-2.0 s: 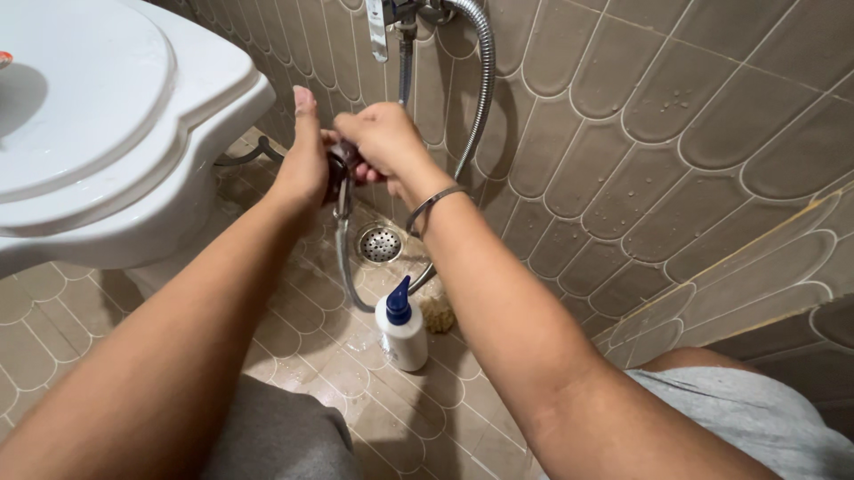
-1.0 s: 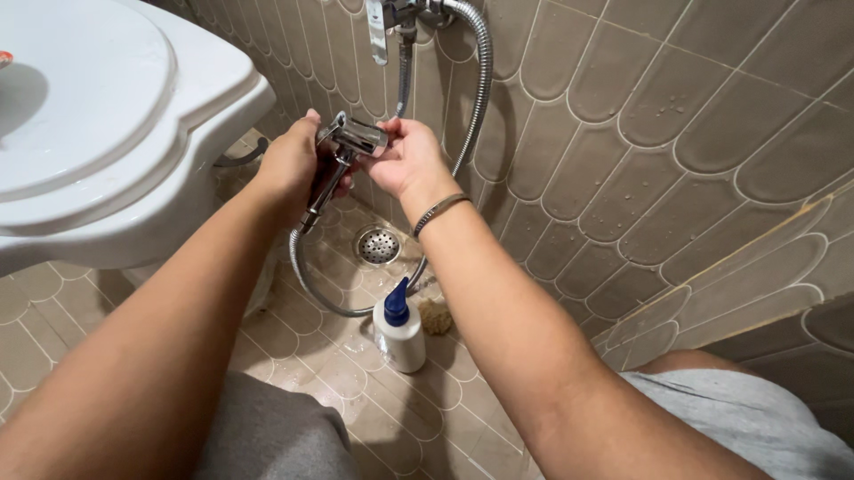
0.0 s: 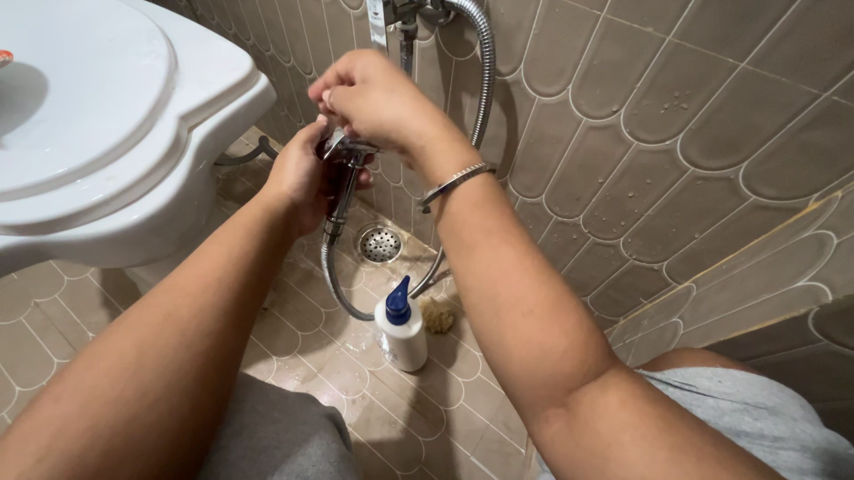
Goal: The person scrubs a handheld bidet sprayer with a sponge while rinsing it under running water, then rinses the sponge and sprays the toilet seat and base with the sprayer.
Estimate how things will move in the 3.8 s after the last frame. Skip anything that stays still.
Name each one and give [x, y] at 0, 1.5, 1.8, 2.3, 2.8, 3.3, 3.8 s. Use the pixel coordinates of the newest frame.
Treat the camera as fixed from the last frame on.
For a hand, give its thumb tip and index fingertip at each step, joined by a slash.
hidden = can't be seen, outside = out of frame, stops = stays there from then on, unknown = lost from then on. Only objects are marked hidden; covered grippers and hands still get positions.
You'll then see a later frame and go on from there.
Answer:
chrome handheld bidet sprayer: [348, 173] [358, 180] [328, 140] [253, 84] [237, 93] [350, 164] [343, 163]
left hand: [321, 117]/[356, 133] [330, 120]/[366, 149] [271, 93]/[334, 120] [218, 31]/[245, 47] [188, 43]/[230, 58] [324, 106]/[362, 160] [315, 106]/[356, 156]
right hand: [328, 91]/[316, 100] [334, 111]/[326, 112] [355, 86]/[367, 60] [294, 181]/[304, 184] [390, 231]/[379, 214] [396, 103]/[395, 114] [398, 112]/[396, 113]

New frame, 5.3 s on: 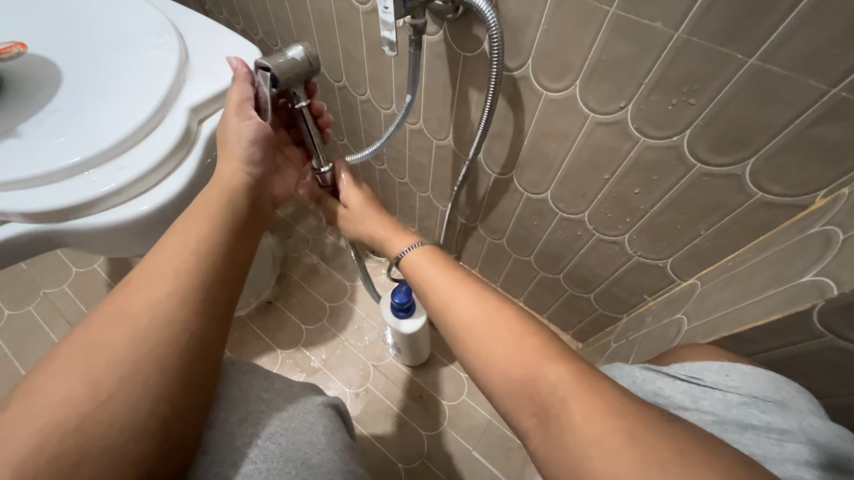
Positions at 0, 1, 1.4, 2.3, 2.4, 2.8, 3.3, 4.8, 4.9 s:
chrome handheld bidet sprayer: [302, 109] [351, 157] [353, 168] [353, 155] [352, 152] [354, 115] [352, 75] [376, 110] [371, 144]
left hand: [226, 59]/[308, 82] [322, 93]/[363, 144] [328, 103]/[366, 154] [309, 87]/[350, 122] [299, 86]/[356, 125] [330, 141]/[350, 136] [349, 200]/[345, 191] [342, 162]/[340, 164] [337, 162]/[333, 147]
right hand: [311, 196]/[321, 184] [416, 108]/[412, 108] [419, 99]/[415, 97] [368, 160]/[343, 114] [370, 148]/[347, 115] [357, 109]/[350, 68] [343, 65]/[350, 18] [367, 99]/[378, 66] [358, 132]/[366, 97]

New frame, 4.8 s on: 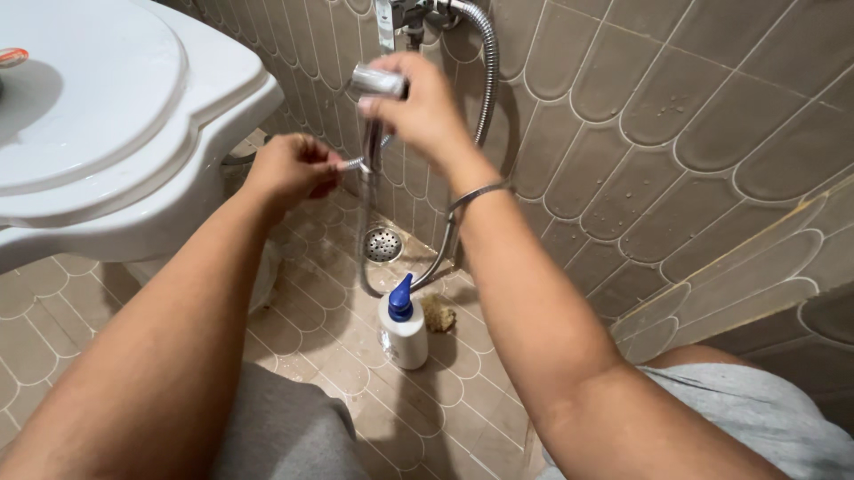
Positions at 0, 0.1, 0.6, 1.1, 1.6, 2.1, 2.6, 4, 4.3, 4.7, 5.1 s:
chrome handheld bidet sprayer: [374, 113] [368, 146] [339, 160] [347, 160] [360, 172] [356, 168] [358, 180] [270, 111] [317, 101] [368, 85] [367, 80]
left hand: [340, 164]/[337, 167] [335, 164]/[331, 150] [307, 107]/[342, 141] [295, 81]/[372, 146] [327, 93]/[376, 161] [320, 93]/[377, 154] [311, 96]/[376, 161] [189, 52]/[259, 76] [260, 30]/[321, 68] outside/[378, 54] outside/[378, 48]
right hand: [365, 103]/[376, 71] [356, 135]/[364, 100] [345, 154]/[337, 121] [365, 117]/[346, 112] [406, 126]/[404, 122] [409, 124]/[412, 121] [395, 85]/[380, 88] [389, 225]/[392, 218] [400, 106]/[388, 115] [424, 7]/[387, 12] outside/[393, 2]

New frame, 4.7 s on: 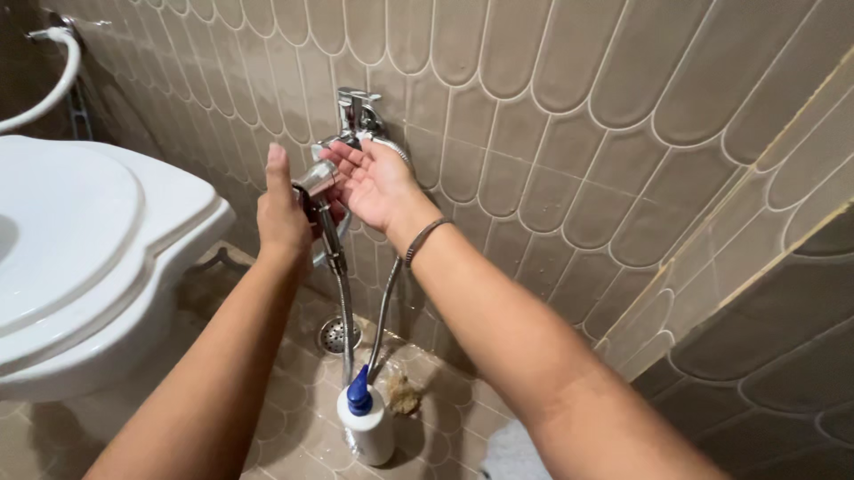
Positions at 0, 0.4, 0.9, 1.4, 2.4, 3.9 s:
chrome handheld bidet sprayer: [322, 209] [321, 206] [320, 203] [304, 196] [325, 183] [311, 197]
left hand: [271, 151]/[329, 183] [265, 153]/[329, 178] [258, 153]/[320, 188] [232, 152]/[303, 178] [255, 140]/[310, 176] [239, 155]/[310, 175]
right hand: [366, 140]/[337, 146] [379, 128]/[340, 139] [388, 158]/[367, 172] [380, 152]/[358, 164] [388, 150]/[363, 160] [409, 148]/[383, 153]

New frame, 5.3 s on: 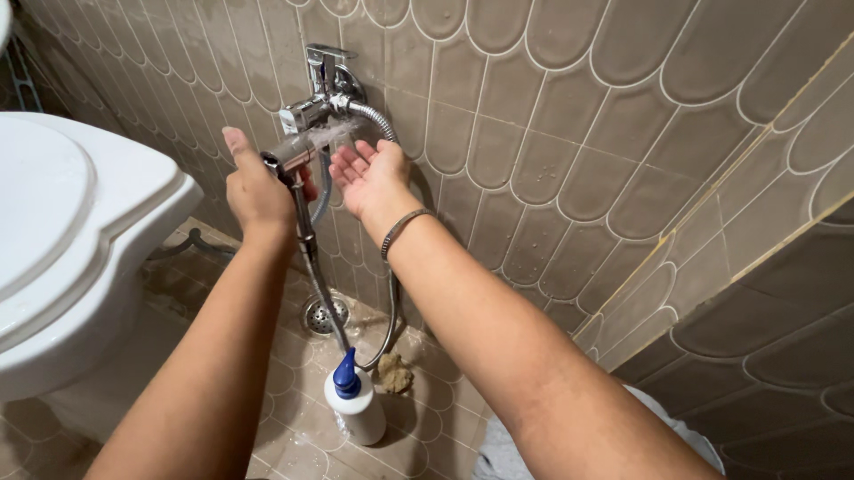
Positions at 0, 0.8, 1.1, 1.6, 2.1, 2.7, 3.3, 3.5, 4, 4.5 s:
chrome handheld bidet sprayer: [296, 189] [252, 198] [247, 197] [190, 202] [161, 213] [184, 206] [212, 201] [217, 200] [231, 206] [237, 220]
left hand: [222, 130]/[300, 165] [194, 163]/[250, 177] [203, 142]/[243, 173] [159, 154]/[193, 184] [108, 161]/[144, 204] [5, 209]/outside [119, 240]/[72, 211] [122, 244]/[85, 216] [123, 275]/[96, 231] [126, 290]/[75, 237]
right hand: [382, 144]/[357, 143] [263, 215]/[267, 194] [251, 205]/[268, 183] [215, 179]/[217, 184] [202, 160]/[148, 238] [217, 168]/[175, 217] [240, 161]/[202, 203] [242, 162]/[206, 202] [257, 168]/[219, 205] [265, 183]/[226, 220]

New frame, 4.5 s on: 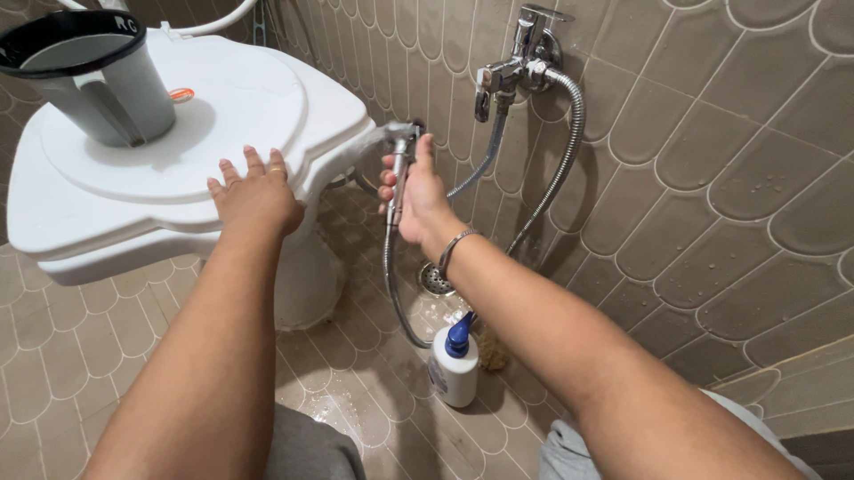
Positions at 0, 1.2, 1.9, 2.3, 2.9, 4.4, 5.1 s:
chrome handheld bidet sprayer: [399, 164] [256, 198] [249, 191] [338, 135] [383, 176] [339, 204] [379, 149]
left hand: [298, 204]/[273, 149] [207, 221]/[77, 217] [172, 219]/[105, 206] [272, 193]/[219, 160] [306, 246]/[264, 162] [301, 241]/[254, 160] [352, 227]/[361, 216]
right hand: [433, 134]/[389, 162] [274, 159]/[242, 207] [260, 159]/[232, 201] [365, 98]/[323, 133] [417, 139]/[372, 175] [366, 163]/[327, 206] [426, 114]/[364, 138]

